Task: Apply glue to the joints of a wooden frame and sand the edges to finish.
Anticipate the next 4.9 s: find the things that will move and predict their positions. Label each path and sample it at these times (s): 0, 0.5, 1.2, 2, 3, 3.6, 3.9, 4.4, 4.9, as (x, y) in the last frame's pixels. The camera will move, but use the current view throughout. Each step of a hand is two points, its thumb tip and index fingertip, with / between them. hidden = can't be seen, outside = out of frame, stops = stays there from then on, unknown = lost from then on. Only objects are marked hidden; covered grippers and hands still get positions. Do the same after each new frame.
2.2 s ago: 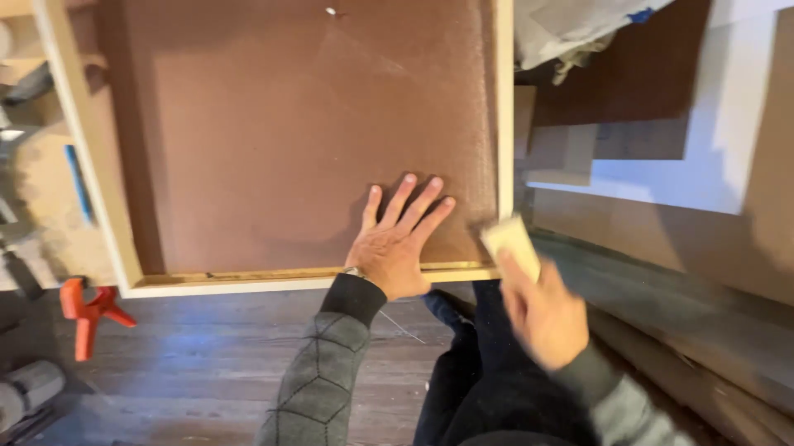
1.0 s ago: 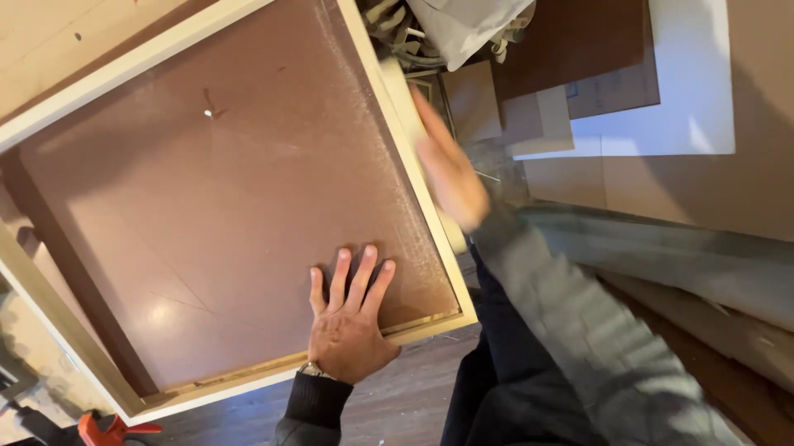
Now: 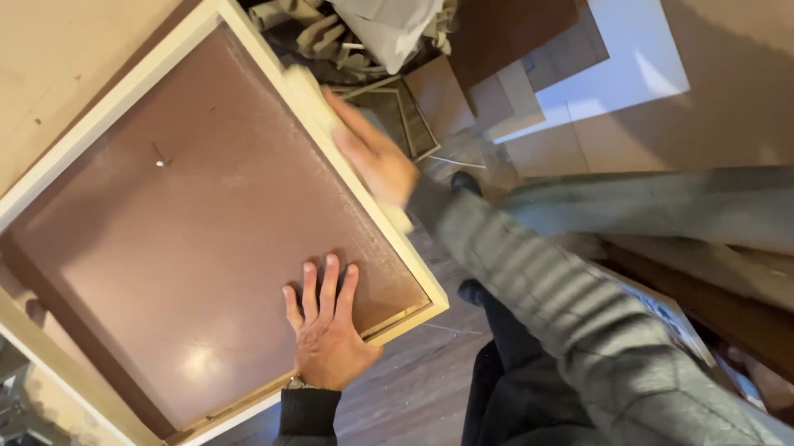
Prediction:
large rectangular wooden frame: (198, 235) (199, 232) (222, 245) (212, 285) (216, 267) (216, 229) (199, 230) (202, 228) (194, 234)
pale wooden sanding block: (345, 149) (343, 133) (346, 89) (305, 57) outside (317, 32) (428, 251) (387, 209) (378, 191)
left hand: (373, 334)/(351, 263) (370, 327)/(350, 257) (376, 342)/(374, 269) (386, 363)/(374, 301) (371, 352)/(370, 289) (373, 318)/(368, 254) (375, 308)/(359, 245) (369, 301)/(354, 236) (366, 301)/(352, 237)
right hand: (361, 167)/(353, 126) (352, 139)/(344, 100) (349, 98)/(342, 56) (285, 99)/(306, 27) (261, 43)/outside (328, 85)/(329, 22) (417, 226)/(415, 180) (381, 206)/(366, 164) (385, 203)/(356, 169)

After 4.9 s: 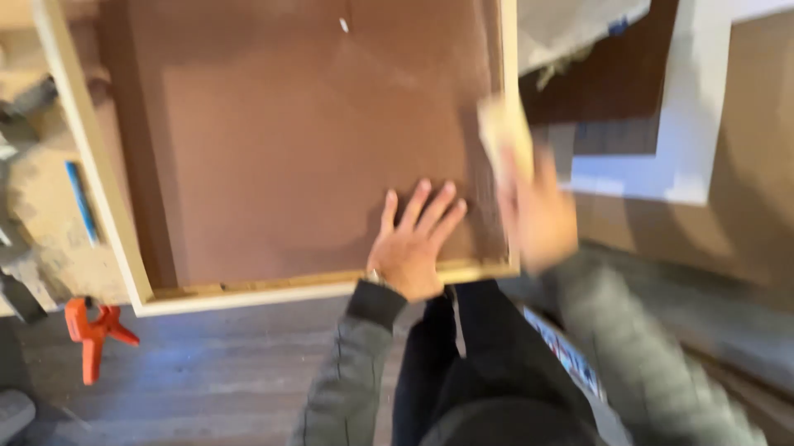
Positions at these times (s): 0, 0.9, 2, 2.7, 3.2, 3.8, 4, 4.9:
large rectangular wooden frame: (298, 130) (310, 116) (291, 117) (289, 112) (290, 113) (287, 112) (285, 111) (295, 112)
pale wooden sanding block: (511, 167) outside outside outside outside outside outside outside
left hand: (437, 268)/(461, 199) (365, 35)/outside outside outside stops
right hand: (505, 182)/(507, 138) outside outside outside outside outside outside outside

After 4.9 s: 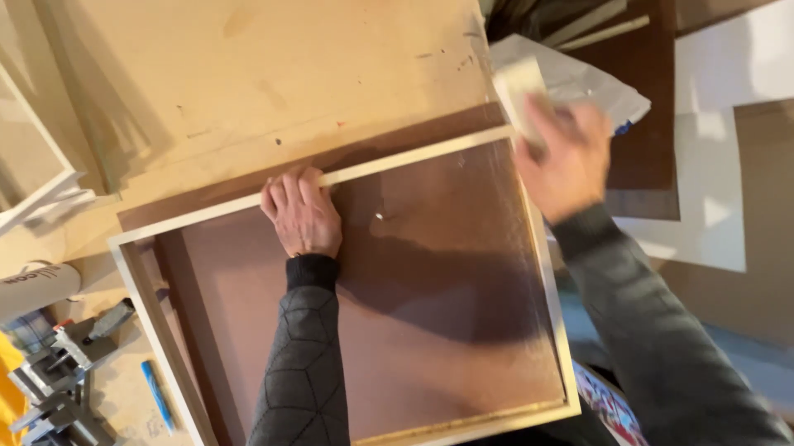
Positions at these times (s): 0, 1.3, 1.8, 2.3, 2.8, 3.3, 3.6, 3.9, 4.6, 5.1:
large rectangular wooden frame: (357, 310) (350, 306) (341, 300) (343, 303) (340, 307) (333, 305) (337, 290) (337, 290) (335, 298) (329, 323)
pale wooden sanding block: (531, 111) (512, 124) (545, 280) (551, 297) (534, 235) (559, 379) (541, 266) (565, 376) (517, 238) (511, 273)
left hand: (322, 183)/(315, 170) (313, 185)/(307, 171) (316, 182)/(305, 165) (312, 184)/(302, 168) (308, 191)/(298, 175) (315, 187)/(303, 173) (317, 191)/(309, 181) (311, 184)/(301, 172) (295, 204)/(287, 188) (282, 212)/(272, 204)
right hand: (511, 148)/(512, 106) (502, 165)/(504, 122) (539, 298)/(544, 266) (547, 278)/(553, 242) (525, 232)/(535, 194) (545, 371)/(548, 341) (532, 300)/(539, 270) (548, 382)/(553, 352) (522, 254)/(521, 219) (521, 280)/(516, 244)

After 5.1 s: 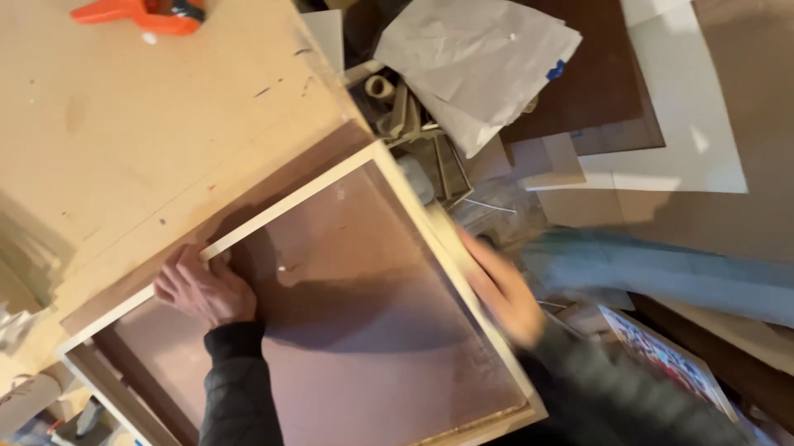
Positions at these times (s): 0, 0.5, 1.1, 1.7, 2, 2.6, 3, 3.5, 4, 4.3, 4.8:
large rectangular wooden frame: (304, 341) (304, 350) (313, 347) (310, 344) (331, 317) (380, 295) (379, 295) (345, 280) (361, 270) (365, 282) (360, 286)
pale wooden sanding block: (462, 263) (436, 254) (391, 163) (590, 440) (593, 436) (587, 399) (608, 350) (559, 316) (613, 385) (549, 253) (560, 315)
left hand: (222, 251)/(207, 247) (204, 253)/(194, 255) (209, 262)/(195, 262) (216, 254)/(196, 250) (228, 225)/(217, 221) (233, 305)/(218, 307) (255, 337)/(238, 338) (506, 423)/(466, 356) (514, 404)/(472, 334) (508, 400)/(470, 327) (503, 393)/(466, 318)
right hand: (471, 269)/(465, 228) (428, 279)/(436, 213) (389, 231)/(401, 148) outside/(569, 408) (573, 441)/(583, 400) (588, 412)/(569, 365) (577, 368)/(581, 313) (539, 326)/(550, 276) (598, 346)/(581, 299) (560, 272)/(548, 225) (566, 326)/(556, 278)

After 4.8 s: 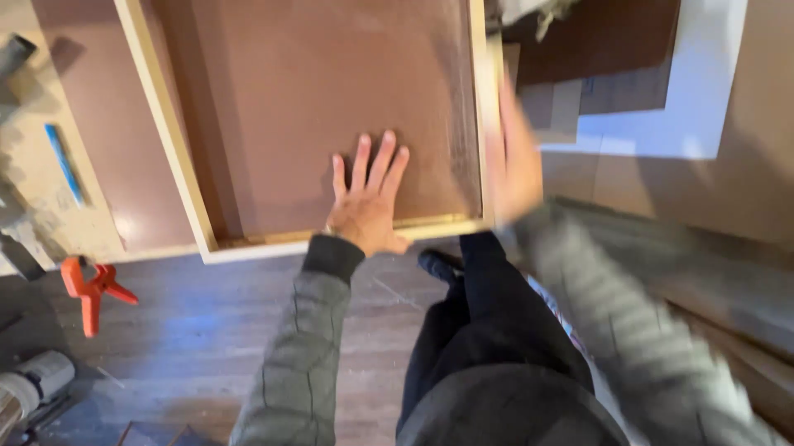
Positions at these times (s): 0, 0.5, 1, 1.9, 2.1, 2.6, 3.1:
large rectangular wooden frame: (316, 68) (319, 73) (310, 89) (310, 82) (308, 80) (303, 72) (304, 69)
pale wooden sanding block: (496, 130) (494, 68) (475, 74) (487, 22) (484, 148) (476, 100) (469, 45)
right hand: (498, 138)/(506, 90) (491, 110)/(498, 55) (475, 115)/(474, 69) (481, 19)/outside (477, 157)/(475, 116) (472, 132)/(471, 88) (467, 102)/(462, 53)

